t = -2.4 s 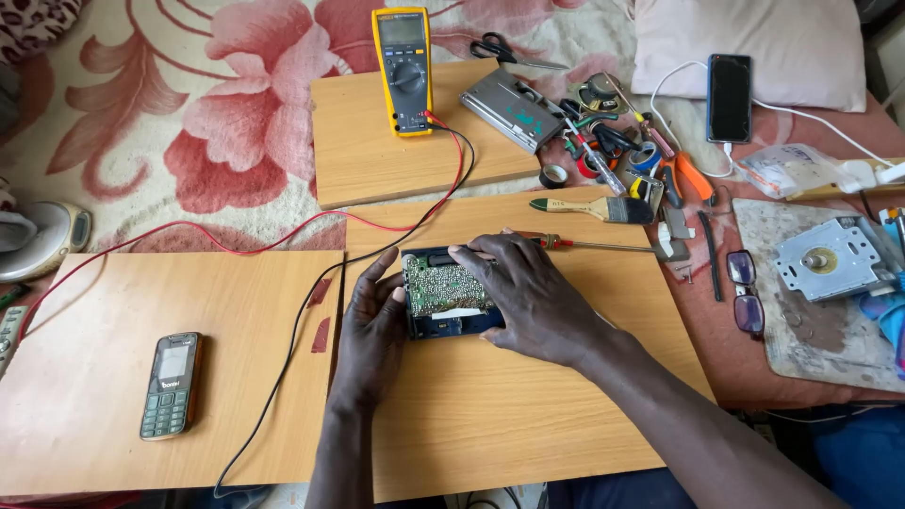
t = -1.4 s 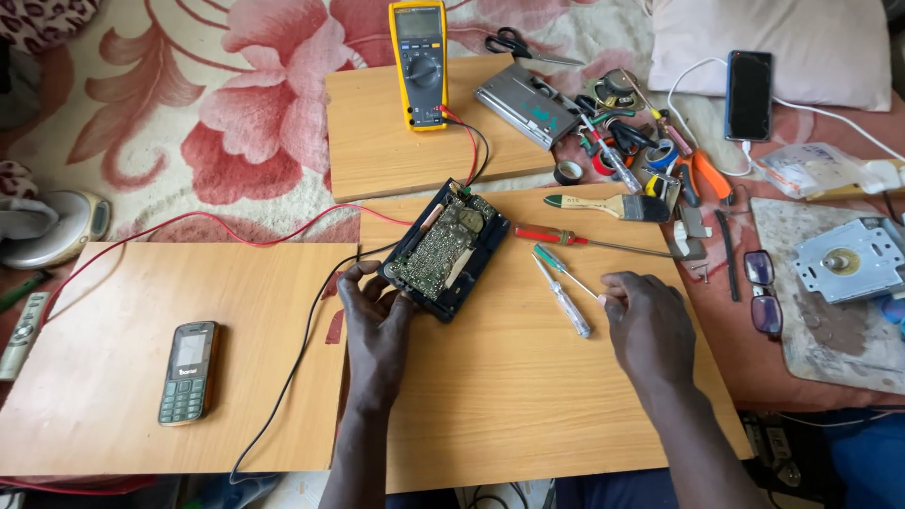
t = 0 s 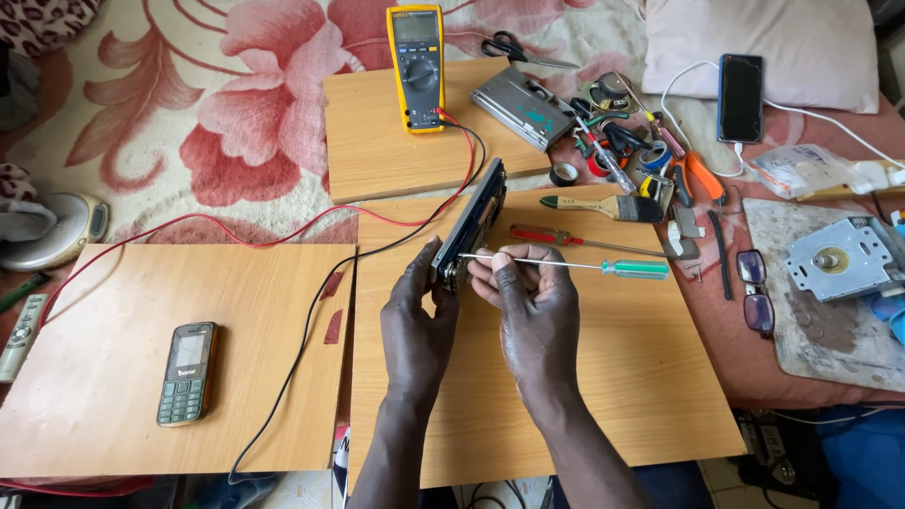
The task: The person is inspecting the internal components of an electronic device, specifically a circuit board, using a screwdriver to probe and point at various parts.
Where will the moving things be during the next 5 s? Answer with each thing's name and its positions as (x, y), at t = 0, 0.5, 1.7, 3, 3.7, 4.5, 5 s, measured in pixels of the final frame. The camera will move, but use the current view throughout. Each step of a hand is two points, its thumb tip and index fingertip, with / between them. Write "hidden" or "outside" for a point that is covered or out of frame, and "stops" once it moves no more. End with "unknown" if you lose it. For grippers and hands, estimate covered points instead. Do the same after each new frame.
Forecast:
blue radio chassis with circuit board: (478, 223) (482, 225) (496, 230) (485, 223) (514, 239) (503, 205) (476, 231)
gray radio front cover: (467, 219) (470, 218) (475, 219) (461, 210) (478, 224) (442, 236) (433, 249)
green-handled screwdriver: (583, 264) (576, 257) (635, 229) (594, 284) stops
left hand: (437, 293)/(434, 242) (441, 295)/(439, 242) (444, 288)/(447, 243) (437, 279)/(439, 255) (438, 291)/(442, 256) (411, 284)/(388, 244) (416, 285)/(393, 254)
right hand: (498, 256)/(501, 250) (487, 251)/(492, 243) (583, 268)/(570, 262) (472, 214)/(513, 222) (514, 250)/(517, 254) (520, 240)/(528, 212) (480, 275)/(489, 232)

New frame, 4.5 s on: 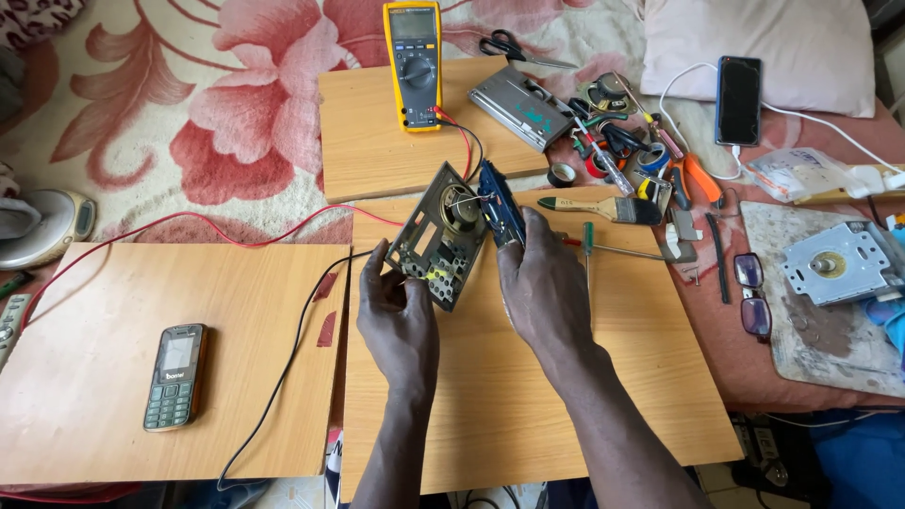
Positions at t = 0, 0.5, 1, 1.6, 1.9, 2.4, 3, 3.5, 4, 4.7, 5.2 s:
blue radio chassis with circuit board: (501, 206) (473, 232) (481, 249) (490, 261) (491, 258) (495, 262) stops
gray radio front cover: (438, 238) (429, 251) (422, 253) (424, 260) (426, 262) (437, 267) (436, 273) (437, 273) (436, 274) (430, 254) (428, 255)
left hand: (406, 287)/(382, 245) (411, 287)/(388, 255) (408, 291)/(388, 257) (400, 284)/(405, 257) (403, 284)/(385, 251) (416, 290)/(399, 267) (420, 313)/(407, 289) (420, 314)/(417, 291) (409, 304)/(395, 284) (395, 311)/(396, 286) (394, 312)/(400, 285)
right hand: (517, 242)/(525, 213) (476, 278)/(487, 234) (450, 299)/(476, 259) (484, 324)/(548, 274) (485, 317)/(552, 264) (488, 318)/(554, 266) (483, 326)/(552, 267) (482, 324)/(550, 266) (482, 324)/(547, 269) (427, 304)/(419, 278) (428, 306)/(419, 287)

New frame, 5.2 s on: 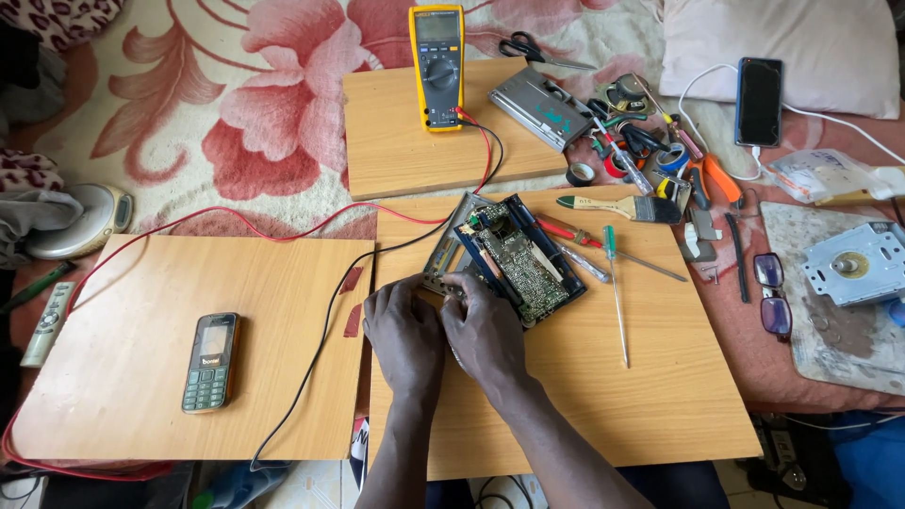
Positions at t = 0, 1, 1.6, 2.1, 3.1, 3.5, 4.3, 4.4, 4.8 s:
left hand: (417, 306)/(424, 280) (427, 302)/(440, 289) (427, 303)/(440, 290) (421, 306)/(431, 288) (413, 307)/(437, 273) (400, 310)/(413, 279) (421, 288)/(418, 284) (419, 289)/(420, 284) (420, 302)/(430, 293)
right hand: (451, 300)/(442, 282) (448, 301)/(434, 289) (452, 296)/(441, 275) (451, 299)/(439, 275) (442, 299)/(450, 276) (452, 291)/(452, 279) (453, 293)/(456, 280) (455, 288)/(457, 278) (464, 285)/(457, 284)

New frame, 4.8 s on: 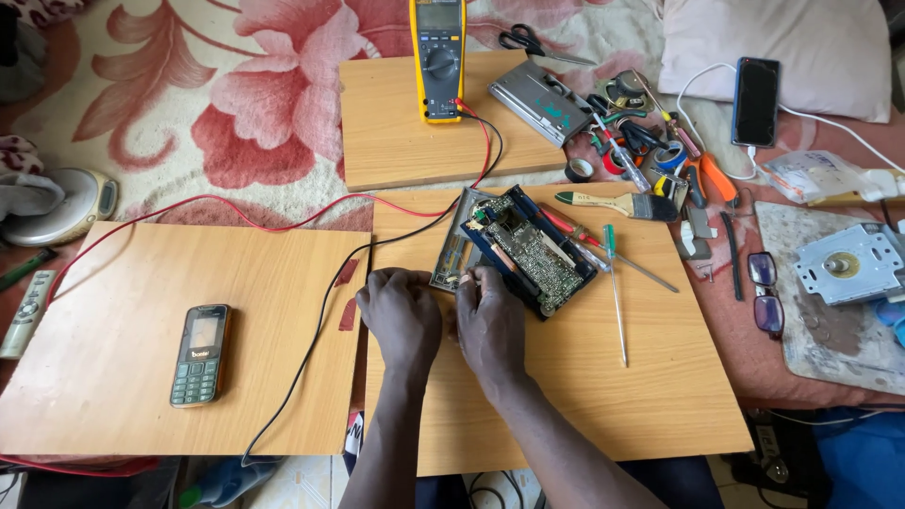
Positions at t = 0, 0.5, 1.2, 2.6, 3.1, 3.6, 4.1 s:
left hand: (417, 296)/(428, 287) (429, 277)/(431, 277) (443, 275)/(446, 271) (447, 274)/(444, 268) (446, 273)/(447, 262) (450, 266)/(449, 253) (448, 264)/(455, 253)
right hand: (463, 279)/(456, 278) (472, 281)/(463, 277) (472, 280)/(464, 275) (473, 280)/(465, 276) (472, 279)/(467, 269) (472, 274)/(465, 263) (479, 269)/(480, 263)

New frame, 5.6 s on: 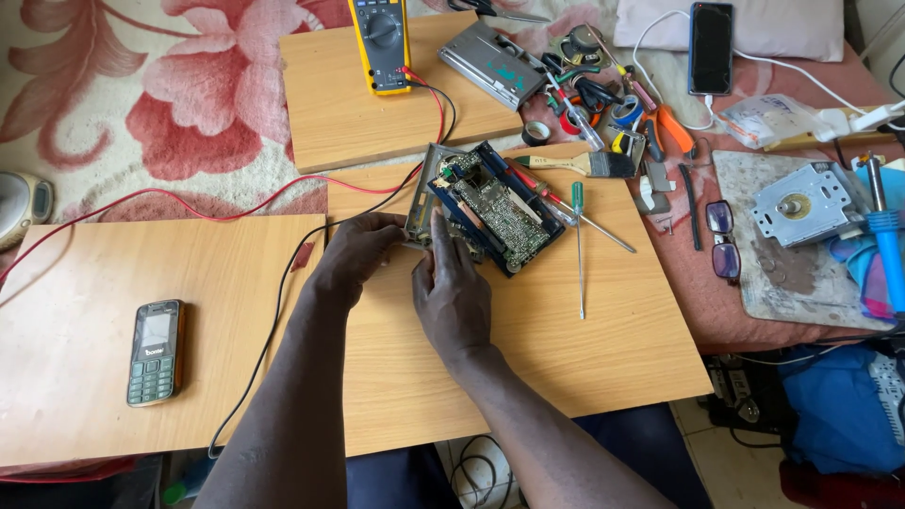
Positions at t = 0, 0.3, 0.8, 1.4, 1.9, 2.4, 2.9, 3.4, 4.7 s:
right hand: (432, 253)/(435, 206) (434, 254)/(430, 207) (443, 249)/(451, 214) (444, 237)/(441, 209) (446, 238)/(441, 225) (439, 247)/(425, 243) (436, 251)/(416, 246) (436, 252)/(419, 246) (415, 247)/(413, 239)

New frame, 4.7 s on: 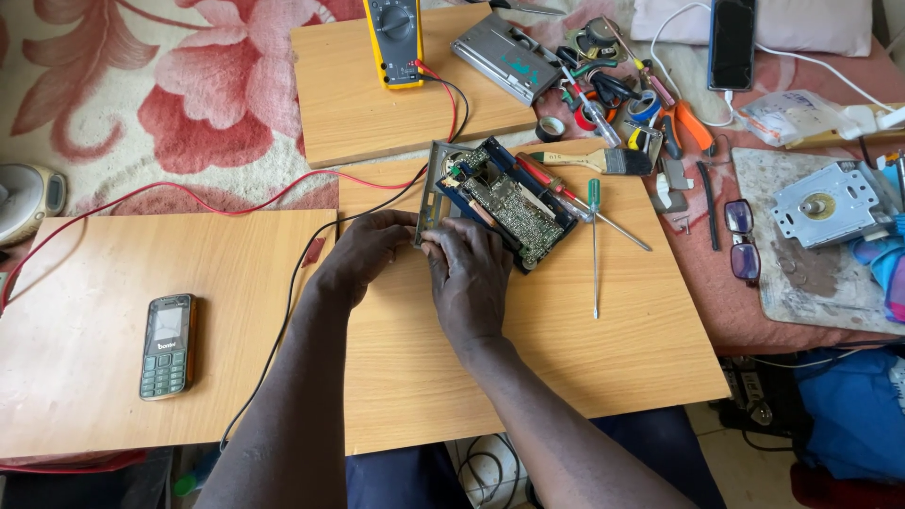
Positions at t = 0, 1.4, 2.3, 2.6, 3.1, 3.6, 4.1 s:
right hand: (427, 244)/(425, 236) (495, 238)/(476, 229) (490, 232)/(474, 225) (491, 228)/(472, 222) (478, 234)/(467, 229) (472, 231)/(460, 235) (479, 225)/(462, 235)

